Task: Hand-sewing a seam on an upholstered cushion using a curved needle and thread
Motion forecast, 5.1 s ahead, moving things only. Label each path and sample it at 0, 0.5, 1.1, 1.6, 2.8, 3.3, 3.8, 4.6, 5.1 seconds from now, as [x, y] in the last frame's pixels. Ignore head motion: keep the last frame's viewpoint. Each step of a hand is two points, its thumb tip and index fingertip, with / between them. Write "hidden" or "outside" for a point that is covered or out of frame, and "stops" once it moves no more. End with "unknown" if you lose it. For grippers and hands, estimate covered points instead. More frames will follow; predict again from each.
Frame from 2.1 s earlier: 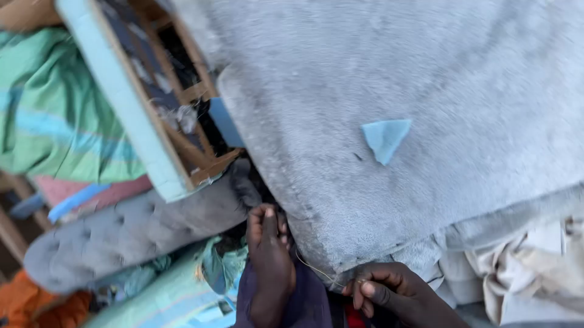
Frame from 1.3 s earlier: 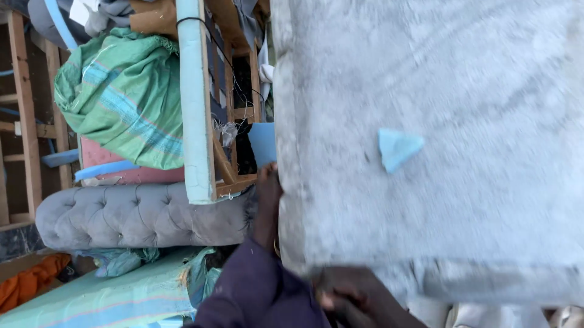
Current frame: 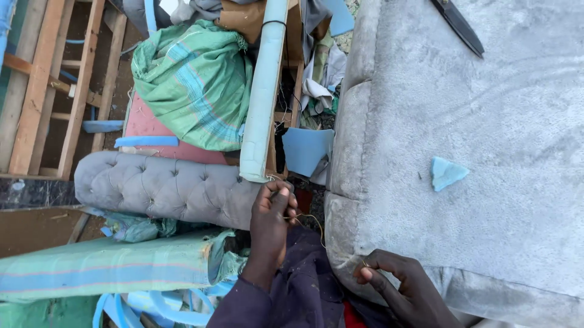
curved needle with thread: [278, 181] [347, 251] [339, 246] [343, 245] [358, 248] [315, 269] [276, 288] [339, 257] [340, 253]
left hand: [286, 192]/[290, 191] [334, 258]/[333, 256] [329, 256]/[329, 252] [332, 252]/[338, 251] [354, 240]/[356, 241] [398, 281]/[403, 274] [276, 293]/[288, 297] [327, 265]/[325, 263] [333, 264]/[330, 266]
right hand: [365, 269]/[357, 282] [357, 311]/[345, 321] [347, 311]/[343, 324] [346, 311]/[343, 324] [369, 248]/[384, 264] [400, 295]/[420, 306] [365, 285]/[343, 268] [390, 292]/[373, 300] [358, 297]/[344, 308]

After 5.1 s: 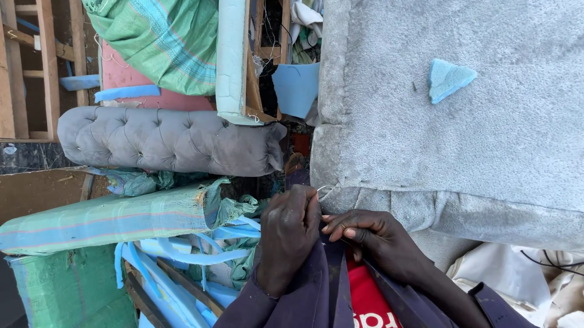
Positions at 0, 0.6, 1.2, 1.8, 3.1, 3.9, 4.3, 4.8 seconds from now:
curved needle with thread: [325, 187] [327, 186] [340, 186] [356, 192] hidden hidden [290, 211] [302, 193]
left hand: [317, 198]/[314, 201] [319, 191]/[323, 194] [335, 187]/[338, 188] [336, 190]/[339, 190] [369, 216]/[388, 192] [410, 207]/[418, 201] [282, 213]/[291, 218] [295, 197]/[304, 188]
right hand: [344, 230]/[330, 242] [343, 228]/[330, 240] [363, 220]/[353, 229] [340, 258]/[333, 254] [380, 217]/[402, 231] [422, 213]/[417, 241] [353, 217]/[331, 206] [386, 195]/[365, 196]

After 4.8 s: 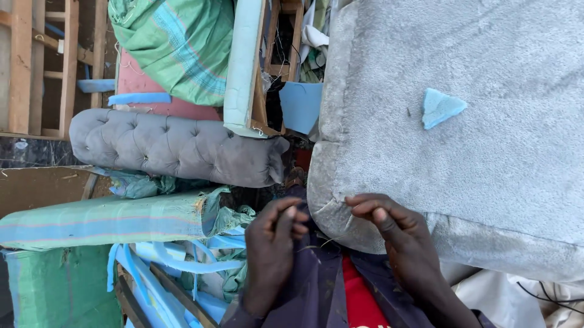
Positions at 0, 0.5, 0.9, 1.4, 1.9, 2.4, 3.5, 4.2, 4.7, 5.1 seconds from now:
curved needle with thread: [297, 206] [323, 198] [323, 200] [328, 202] [336, 199] [345, 198] [263, 236] [282, 189] [327, 204] [330, 206]
left hand: [289, 210]/[298, 202] [315, 207]/[314, 205] [315, 208]/[314, 209] [325, 204]/[323, 212] [323, 200]/[313, 211] [336, 194]/[321, 204] [263, 237]/[270, 243] [282, 196]/[292, 188] [315, 213]/[314, 212] [318, 217]/[319, 225]
right hand: [376, 213]/[356, 213] [361, 244]/[345, 250] [339, 241]/[327, 250] [336, 241]/[325, 252] [350, 280]/[332, 279] [357, 210]/[366, 223] [339, 232]/[320, 219] [360, 226]/[344, 237] [347, 254]/[332, 264] [345, 258]/[329, 265]

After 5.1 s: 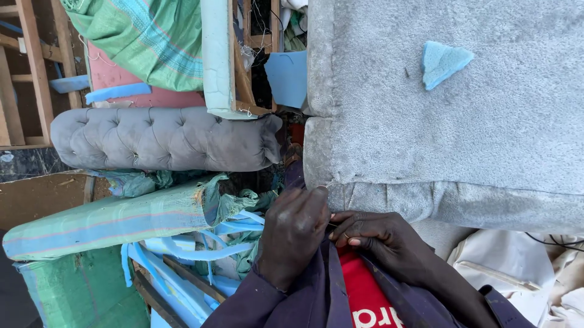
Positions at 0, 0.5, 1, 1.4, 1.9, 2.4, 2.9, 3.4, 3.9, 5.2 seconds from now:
curved needle with thread: [328, 186] [336, 182] [335, 183] [360, 181] [357, 180] [302, 193] [250, 206] [264, 174] [269, 162] [322, 190]
left hand: [318, 199]/[320, 208] [331, 185]/[332, 189] [321, 193]/[321, 199] [336, 190]/[340, 183] [342, 182]/[346, 169] [400, 195]/[411, 190] [260, 213]/[268, 219] [273, 181]/[279, 177] [281, 169]/[289, 165] [306, 193]/[313, 186]
right hand: [350, 239]/[335, 247] [344, 237]/[334, 246] [342, 312]/[319, 291] [374, 165]/[387, 188] [366, 186]/[392, 199] [415, 204]/[421, 232] [388, 197]/[366, 190] [353, 237]/[354, 231] [306, 235]/[310, 231] [400, 198]/[385, 217]

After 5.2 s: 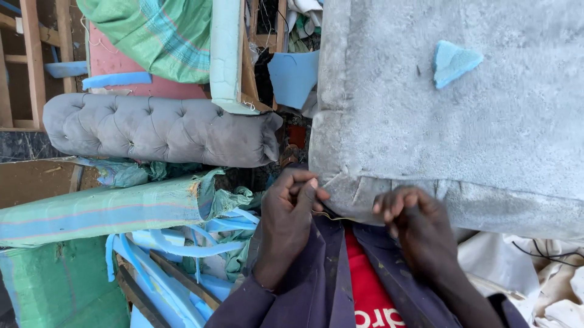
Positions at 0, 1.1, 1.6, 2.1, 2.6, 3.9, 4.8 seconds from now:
curved needle with thread: [328, 181] [341, 175] [340, 178] [334, 177] hidden hidden [328, 182]
left hand: [313, 182]/[319, 177] [330, 178]/[333, 180] [332, 186]/[331, 183] [324, 185]/[324, 180] [357, 175]/[353, 172] [388, 188]/[389, 180] [317, 188]/[327, 180]
right hand: [407, 191]/[390, 211] [363, 209]/[347, 226] [366, 210]/[351, 225] [360, 212]/[343, 225] [365, 210]/[355, 226] [390, 204]/[407, 218] [381, 211]/[371, 220]

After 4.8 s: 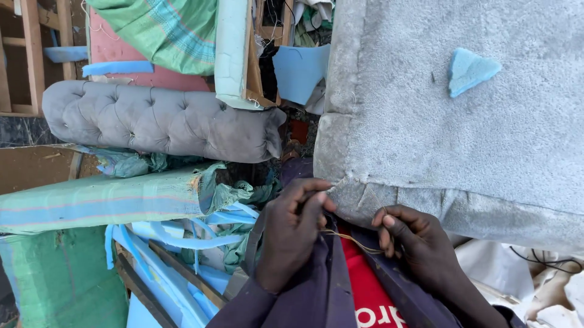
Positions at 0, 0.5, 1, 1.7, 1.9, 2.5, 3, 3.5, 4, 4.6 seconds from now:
curved needle with thread: [332, 188] [346, 182] [346, 180] [347, 184] [351, 183] [350, 183] [359, 183] [373, 182] [367, 183] [319, 168]
left hand: [321, 194]/[331, 186] [336, 191]/[333, 204] [337, 183]/[341, 189] [340, 195]/[339, 191] [338, 186]/[335, 190] [338, 189]/[336, 199] [355, 183]/[350, 193] [348, 188]/[344, 189] [349, 171]/[354, 159] [340, 184]/[343, 192]
right hand: [384, 216]/[373, 225] [377, 224]/[364, 217] [379, 227]/[359, 218] [371, 235]/[359, 214] [372, 235]/[362, 214] [372, 235]/[363, 214] [377, 235]/[364, 214] [402, 199]/[399, 195] [387, 195]/[410, 212] [384, 213]/[355, 219]

